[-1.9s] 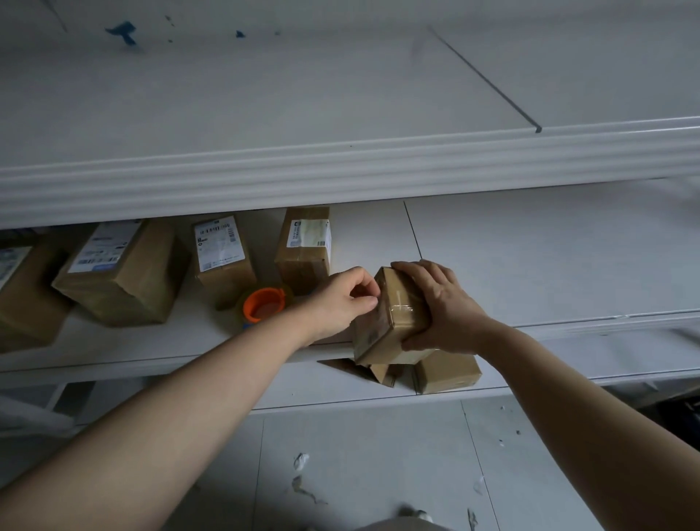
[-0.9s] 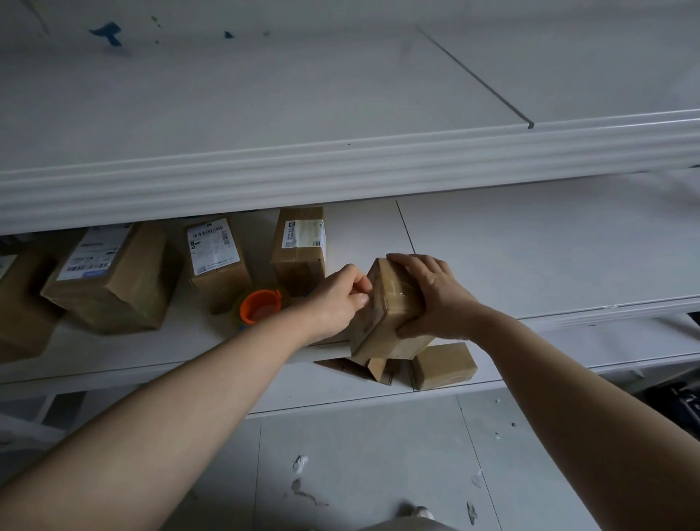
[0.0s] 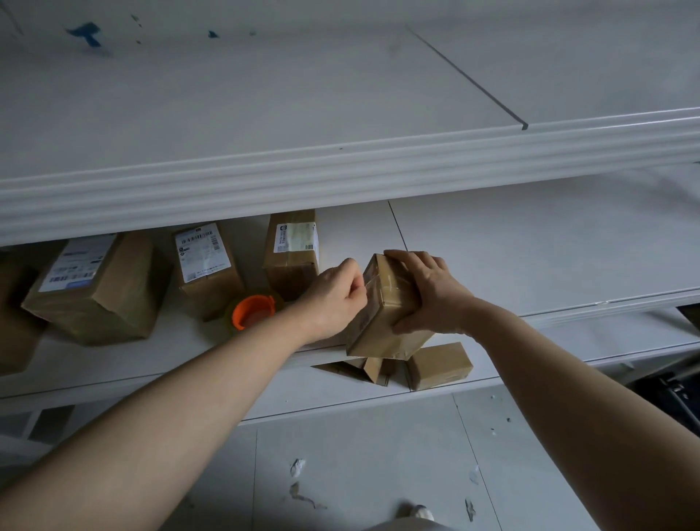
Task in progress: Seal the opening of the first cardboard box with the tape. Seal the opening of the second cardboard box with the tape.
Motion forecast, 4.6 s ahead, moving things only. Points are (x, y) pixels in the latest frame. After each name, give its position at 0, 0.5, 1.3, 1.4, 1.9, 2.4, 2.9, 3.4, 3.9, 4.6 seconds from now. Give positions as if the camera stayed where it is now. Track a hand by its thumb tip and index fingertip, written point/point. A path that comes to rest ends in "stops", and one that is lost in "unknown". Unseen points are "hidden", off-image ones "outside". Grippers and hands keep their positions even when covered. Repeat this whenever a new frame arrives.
small cardboard box with large yellowish label: (386, 310) (383, 312) (375, 315) (376, 315) (374, 312) (380, 305) (385, 293) (395, 276) (384, 248) (426, 237)
small cardboard box with a hole: (292, 252) (292, 252) (292, 252) (292, 252) (292, 252) (292, 252) (292, 252) (292, 252) (292, 252) (308, 266)
left hand: (363, 286)/(358, 291) (350, 305)/(353, 304) (315, 307)/(323, 307) (318, 311)/(322, 301) (329, 292)/(330, 269) (342, 280)/(341, 262) (385, 300)/(367, 266) (378, 292)/(372, 261) (311, 296)/(320, 285) (286, 267)/(283, 245)
right hand: (392, 330)/(386, 250) (391, 336)/(380, 253) (370, 341)/(372, 255) (370, 339)/(370, 253) (365, 328)/(372, 248) (396, 325)/(402, 251) (413, 278)/(406, 286) (419, 288)/(413, 259) (404, 258)/(389, 228) (330, 262)/(321, 251)

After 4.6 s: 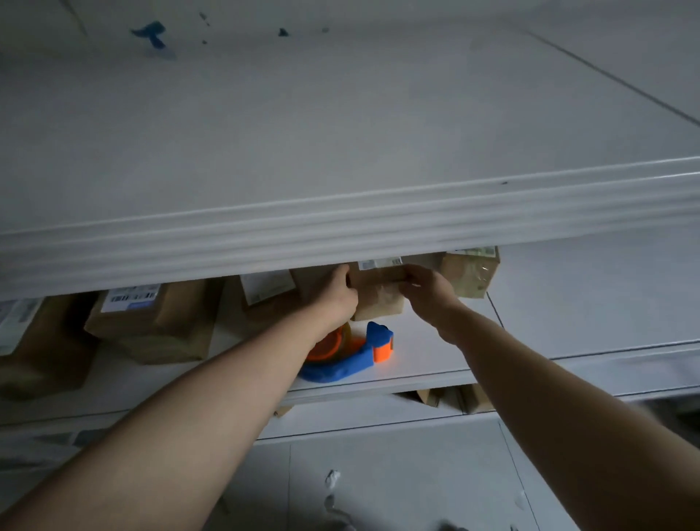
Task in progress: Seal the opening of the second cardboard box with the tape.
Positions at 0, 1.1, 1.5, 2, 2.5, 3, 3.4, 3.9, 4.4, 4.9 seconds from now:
small cardboard box with a hole: (376, 288) (467, 326) (482, 309) (472, 333) (470, 326) (474, 315) (471, 315) stops
left hand: (353, 289)/(347, 263) (461, 357)/(438, 291) (466, 363)/(441, 270) (476, 371)/(425, 280) (434, 334)/(441, 267) (470, 302)/(449, 269) (486, 295)/(436, 282) (475, 306)/(432, 297) (385, 279)/(377, 289) (338, 368)/(328, 336)
right hand: (404, 285)/(392, 272) (506, 320)/(489, 272) (540, 308)/(528, 270) (519, 318)/(502, 293) (512, 347)/(504, 309) (490, 347)/(496, 275) (512, 314)/(502, 273) (511, 296)/(495, 289) (528, 328)/(510, 316) (482, 399)/(465, 394)

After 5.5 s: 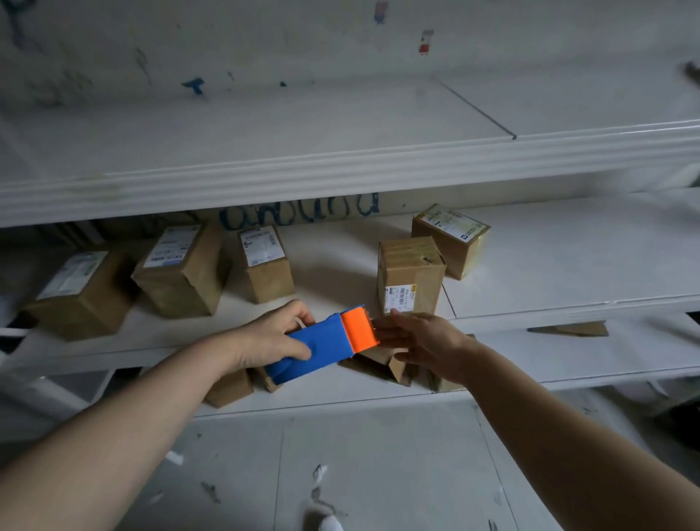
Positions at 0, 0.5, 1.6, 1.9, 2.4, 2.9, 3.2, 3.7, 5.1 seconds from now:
blue and orange tape dispenser: (317, 346) (353, 340) (382, 226) (387, 224) (390, 222) (383, 229) (385, 229) (383, 231) (342, 256)
left hand: (310, 354)/(315, 331) (332, 385)/(331, 325) (334, 277)/(352, 239) (334, 272)/(352, 236) (336, 271)/(356, 235) (334, 273)/(352, 241) (333, 276)/(354, 246) (335, 277)/(354, 244) (320, 300)/(336, 265)
right hand: (391, 311)/(371, 324) (391, 316)/(389, 326) (463, 240)/(462, 249) (459, 240)/(457, 248) (459, 242)/(457, 249) (454, 250)/(453, 260) (442, 261)/(440, 270) (451, 272)/(440, 238) (402, 291)/(385, 238)

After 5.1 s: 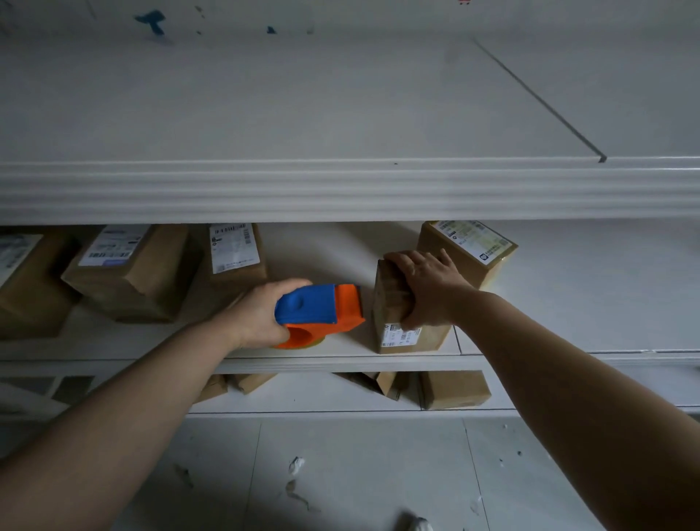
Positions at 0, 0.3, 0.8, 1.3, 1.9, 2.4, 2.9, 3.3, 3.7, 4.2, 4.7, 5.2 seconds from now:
small cardboard box with a hole: (407, 310) (393, 304) (398, 337) (399, 327) (400, 328) (409, 326) (387, 328) (399, 336) (397, 328) (411, 327) (382, 313) (385, 357)
blue and orange tape dispenser: (317, 312) (330, 294) (386, 300) (296, 296) (294, 323) (311, 327) (342, 291) (355, 295) (271, 306) (319, 322) (311, 307) (379, 318)
left hand: (294, 333)/(320, 287) (301, 314)/(323, 255) (356, 311)/(389, 253) (246, 306)/(303, 255) (248, 331)/(288, 285) (268, 335)/(303, 288) (295, 300)/(334, 236) (301, 301)/(345, 242) (221, 314)/(262, 259) (274, 329)/(306, 282) (263, 319)/(291, 266) (335, 318)/(375, 263)
right hand: (400, 325)/(386, 252) (403, 329)/(403, 256) (410, 347)/(410, 256) (420, 350)/(415, 266) (418, 349)/(412, 269) (373, 364)/(372, 276) (410, 354)/(404, 275) (397, 345)/(409, 249) (399, 347)/(404, 254) (383, 359)/(366, 272) (381, 335)/(376, 244) (404, 373)/(407, 273)

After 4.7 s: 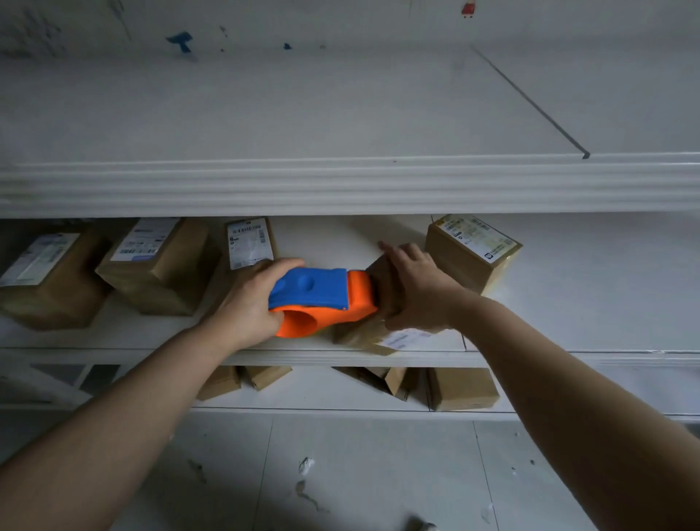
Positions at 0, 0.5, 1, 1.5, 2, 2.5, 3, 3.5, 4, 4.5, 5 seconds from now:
small cardboard box with a hole: (387, 307) (392, 349) (393, 330) (394, 332) (395, 333) (389, 335) (394, 325) (390, 326) (391, 333) (381, 340) (376, 328)
blue and orange tape dispenser: (320, 299) (384, 310) (278, 297) (300, 312) (302, 315) (358, 294) (278, 283) (304, 307) (309, 311) (369, 305) (286, 285)
left hand: (276, 310)/(302, 260) (342, 309)/(381, 258) (233, 303)/(275, 253) (259, 309)/(287, 275) (261, 312)/(287, 281) (311, 292)/(333, 236) (235, 285)/(257, 238) (264, 302)/(280, 269) (269, 305)/(282, 271) (335, 307)/(355, 259) (243, 287)/(265, 233)
right hand: (386, 326)/(382, 241) (408, 364)/(412, 269) (415, 356)/(415, 270) (395, 368)/(385, 284) (363, 365)/(351, 284) (394, 354)/(410, 273) (400, 346)/(414, 262) (394, 354)/(405, 261) (359, 356)/(357, 267) (400, 358)/(422, 284) (389, 350)/(405, 269)

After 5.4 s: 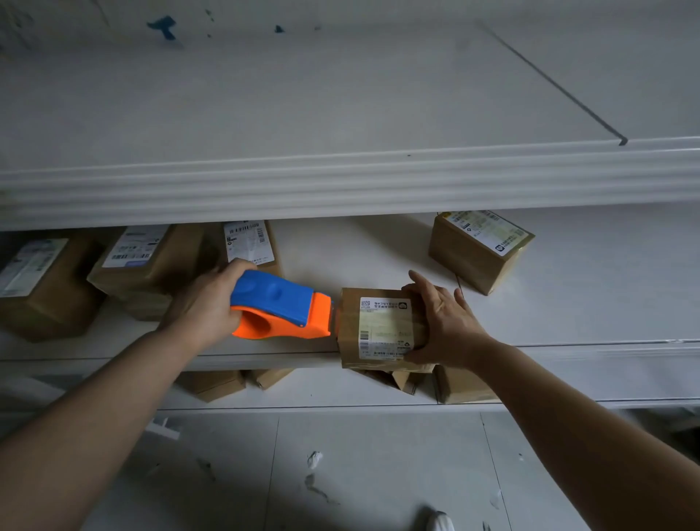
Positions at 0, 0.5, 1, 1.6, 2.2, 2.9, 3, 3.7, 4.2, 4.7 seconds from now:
small cardboard box with a hole: (386, 328) (383, 329) (393, 328) (403, 328) (402, 314) (407, 321) (408, 317) (416, 312) (427, 314) (421, 310)
blue and orange tape dispenser: (278, 307) (286, 308) (292, 315) (390, 279) (289, 297) (302, 322) (309, 324) (311, 311) (320, 305) (347, 294)
left hand: (238, 312)/(257, 269) (248, 310)/(262, 268) (253, 314)/(265, 270) (341, 278)/(370, 216) (243, 296)/(266, 252) (274, 327)/(286, 270) (284, 333)/(301, 263) (267, 303)/(320, 271) (300, 291)/(332, 268) (332, 336)/(356, 292)
right hand: (401, 355)/(411, 269) (362, 378)/(364, 285) (355, 348)/(348, 270) (414, 336)/(429, 241) (414, 336)/(417, 243) (405, 333)/(369, 271) (419, 318)/(373, 270) (409, 316)/(375, 259) (412, 320)/(383, 250) (406, 326)/(412, 249)

